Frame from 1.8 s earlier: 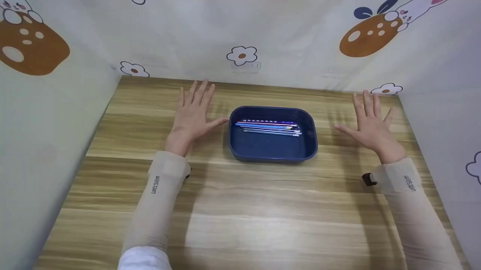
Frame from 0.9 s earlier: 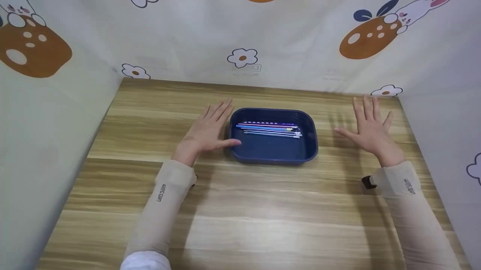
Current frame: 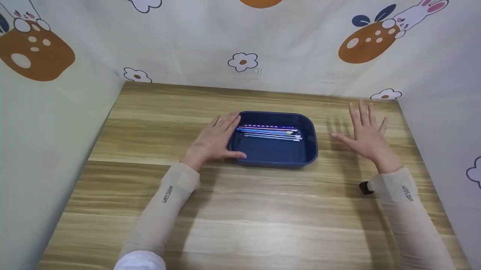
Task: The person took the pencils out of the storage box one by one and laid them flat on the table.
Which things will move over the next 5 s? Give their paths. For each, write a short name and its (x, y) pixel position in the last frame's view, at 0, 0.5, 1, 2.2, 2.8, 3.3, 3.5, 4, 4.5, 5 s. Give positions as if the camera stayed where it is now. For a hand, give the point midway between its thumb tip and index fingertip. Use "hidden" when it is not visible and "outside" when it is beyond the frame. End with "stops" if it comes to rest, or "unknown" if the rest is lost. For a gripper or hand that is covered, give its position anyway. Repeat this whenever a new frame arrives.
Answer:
right hand: (339, 121) (334, 121) (327, 123) (296, 125) (285, 128) (281, 129) (279, 130) (275, 138) (273, 144) (270, 145)

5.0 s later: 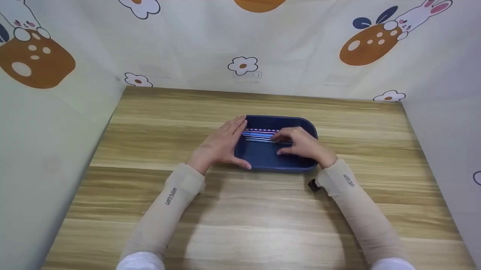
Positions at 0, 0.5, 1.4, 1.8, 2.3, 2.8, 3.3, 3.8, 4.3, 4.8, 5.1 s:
grey-green pencil: (274, 142) (274, 146) (275, 150) (276, 148) (279, 145) (284, 144) (294, 145) (303, 145) (312, 146) (326, 148) (335, 148)
right hand: (271, 149) (271, 148) (272, 151) (275, 149) (278, 146) (283, 146) (293, 147) (303, 148) (311, 149) (324, 151) (335, 151)

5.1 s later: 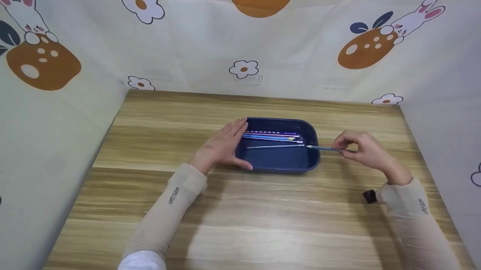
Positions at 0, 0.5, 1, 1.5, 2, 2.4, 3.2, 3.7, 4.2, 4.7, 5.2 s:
grey-green pencil: (334, 149) (350, 149) (353, 144) (349, 141) (345, 139) (345, 135) (340, 131) stops
right hand: (335, 152) (352, 153) (354, 148) (347, 144) (343, 140) (340, 136) (335, 132) (334, 129) (338, 131) (334, 130) (328, 130)

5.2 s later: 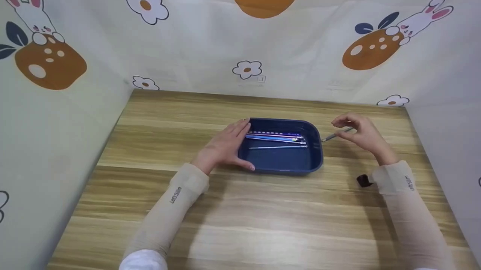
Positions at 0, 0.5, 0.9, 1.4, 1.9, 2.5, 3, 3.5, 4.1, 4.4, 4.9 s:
right hand: (332, 131) (322, 136) (313, 140) (300, 144) (289, 149) (279, 149) (273, 150) stops

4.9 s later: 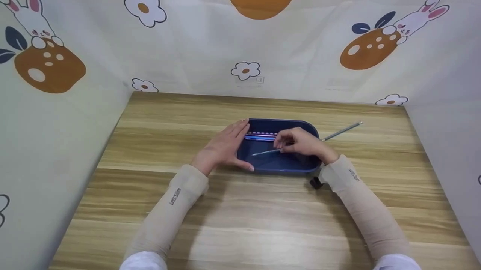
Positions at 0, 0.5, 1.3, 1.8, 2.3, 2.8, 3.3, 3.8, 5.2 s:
grey-green pencil: (279, 150) (284, 149) (309, 152) (332, 156) (350, 157) (350, 153) (349, 152) (347, 148) (348, 148)
right hand: (274, 151) (281, 150) (307, 153) (329, 157) (345, 159) (346, 154) (344, 154) (342, 150) (337, 148)

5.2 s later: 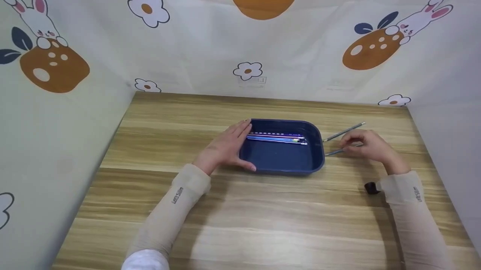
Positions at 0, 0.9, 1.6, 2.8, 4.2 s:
right hand: (339, 149) (329, 148) (321, 146) (298, 145) (285, 145)

